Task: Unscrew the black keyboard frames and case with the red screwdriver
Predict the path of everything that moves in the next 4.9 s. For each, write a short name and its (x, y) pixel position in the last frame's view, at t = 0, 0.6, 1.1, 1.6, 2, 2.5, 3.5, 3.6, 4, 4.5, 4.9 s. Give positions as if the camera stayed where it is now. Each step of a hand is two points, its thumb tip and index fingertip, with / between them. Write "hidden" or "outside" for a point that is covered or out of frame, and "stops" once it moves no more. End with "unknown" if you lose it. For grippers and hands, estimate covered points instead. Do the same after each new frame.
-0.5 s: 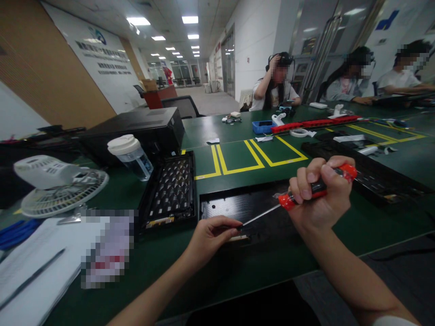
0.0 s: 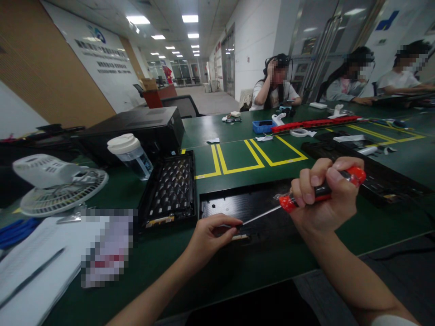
red and black screwdriver: (304, 197) (300, 197) (291, 199) (290, 200) (290, 200) (288, 202) (287, 205) (286, 206) (272, 209) (247, 206) (254, 216)
left hand: (236, 230)/(241, 225) (208, 207)/(210, 204) (199, 207)/(200, 199) (199, 207)/(200, 202) (200, 207)/(200, 203) (200, 207)/(200, 204) stops
right hand: (327, 168)/(342, 173) (301, 175)/(318, 174) (290, 182)/(306, 179) (289, 182)/(303, 180) (289, 183)/(303, 180) (287, 184)/(301, 183) (286, 189)/(300, 187) (285, 190)/(299, 187) (262, 203)/(274, 194) (253, 186)/(237, 190) (260, 202)/(239, 215)

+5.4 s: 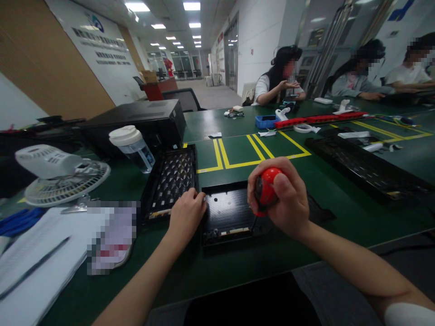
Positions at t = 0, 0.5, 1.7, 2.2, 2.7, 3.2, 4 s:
right hand: (274, 175)/(261, 176) (250, 182)/(265, 172) (262, 180)/(266, 169) (282, 164)/(258, 166) (274, 167)/(272, 161) (262, 189)/(272, 177) (277, 188)/(259, 182)

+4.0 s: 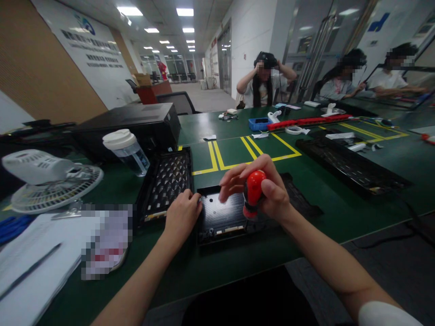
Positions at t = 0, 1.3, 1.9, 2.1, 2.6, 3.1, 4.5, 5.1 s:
right hand: (261, 183)/(247, 179) (242, 178)/(253, 169) (238, 182)/(253, 171) (260, 167)/(241, 162) (237, 177)/(253, 170) (240, 183)/(256, 173) (257, 173)/(242, 172) (245, 179)/(257, 172)

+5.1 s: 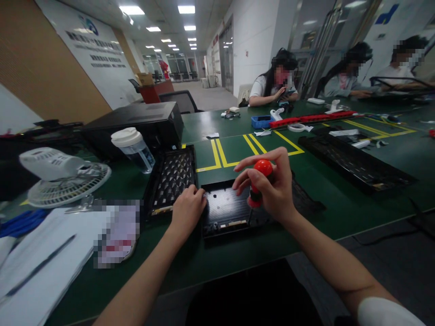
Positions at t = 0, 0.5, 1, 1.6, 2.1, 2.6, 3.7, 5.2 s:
right hand: (249, 171)/(261, 165) (267, 165)/(252, 162) (248, 170)/(262, 161) (262, 170)/(256, 164) (265, 166)/(257, 158) (258, 177)/(256, 168) (261, 172)/(257, 163) (245, 171)/(260, 163)

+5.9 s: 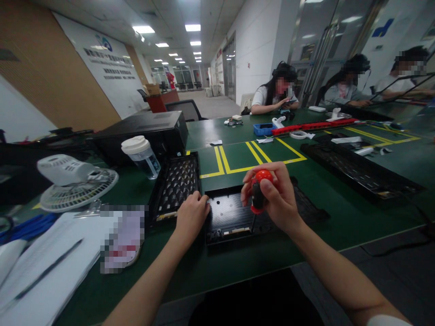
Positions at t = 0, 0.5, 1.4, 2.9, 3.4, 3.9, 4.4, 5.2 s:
right hand: (262, 181)/(258, 175) (249, 183)/(268, 176) (251, 179)/(267, 171) (265, 174)/(247, 172) (249, 183)/(260, 177) (244, 182)/(264, 176) (259, 177)/(246, 177) (255, 176)/(265, 177)

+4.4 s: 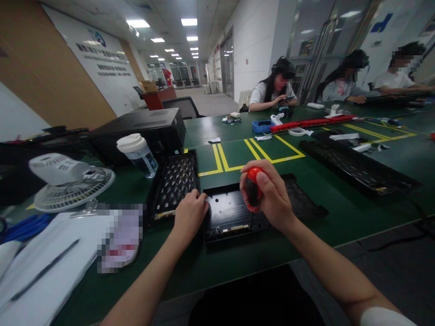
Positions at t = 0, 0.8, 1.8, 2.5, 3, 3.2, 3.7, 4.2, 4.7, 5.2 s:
red and black screwdriver: (254, 193) (261, 193) (254, 192) (263, 192) (281, 195) (286, 194) (299, 189) (299, 203) stops
left hand: (205, 201)/(205, 199) (205, 201)/(205, 200) (205, 201)/(204, 199) (207, 201)/(207, 197) (215, 200)/(219, 199) (215, 202)/(216, 202) (230, 215)/(226, 214) (231, 220)/(225, 219) stops
right hand: (258, 174)/(245, 173) (254, 173)/(263, 173) (255, 181)/(248, 169) (261, 187)/(261, 166) (292, 185)/(285, 172) (305, 180)/(295, 170) (349, 168)/(326, 169) (361, 189)/(333, 186) (358, 189)/(331, 185) (357, 191)/(329, 186)

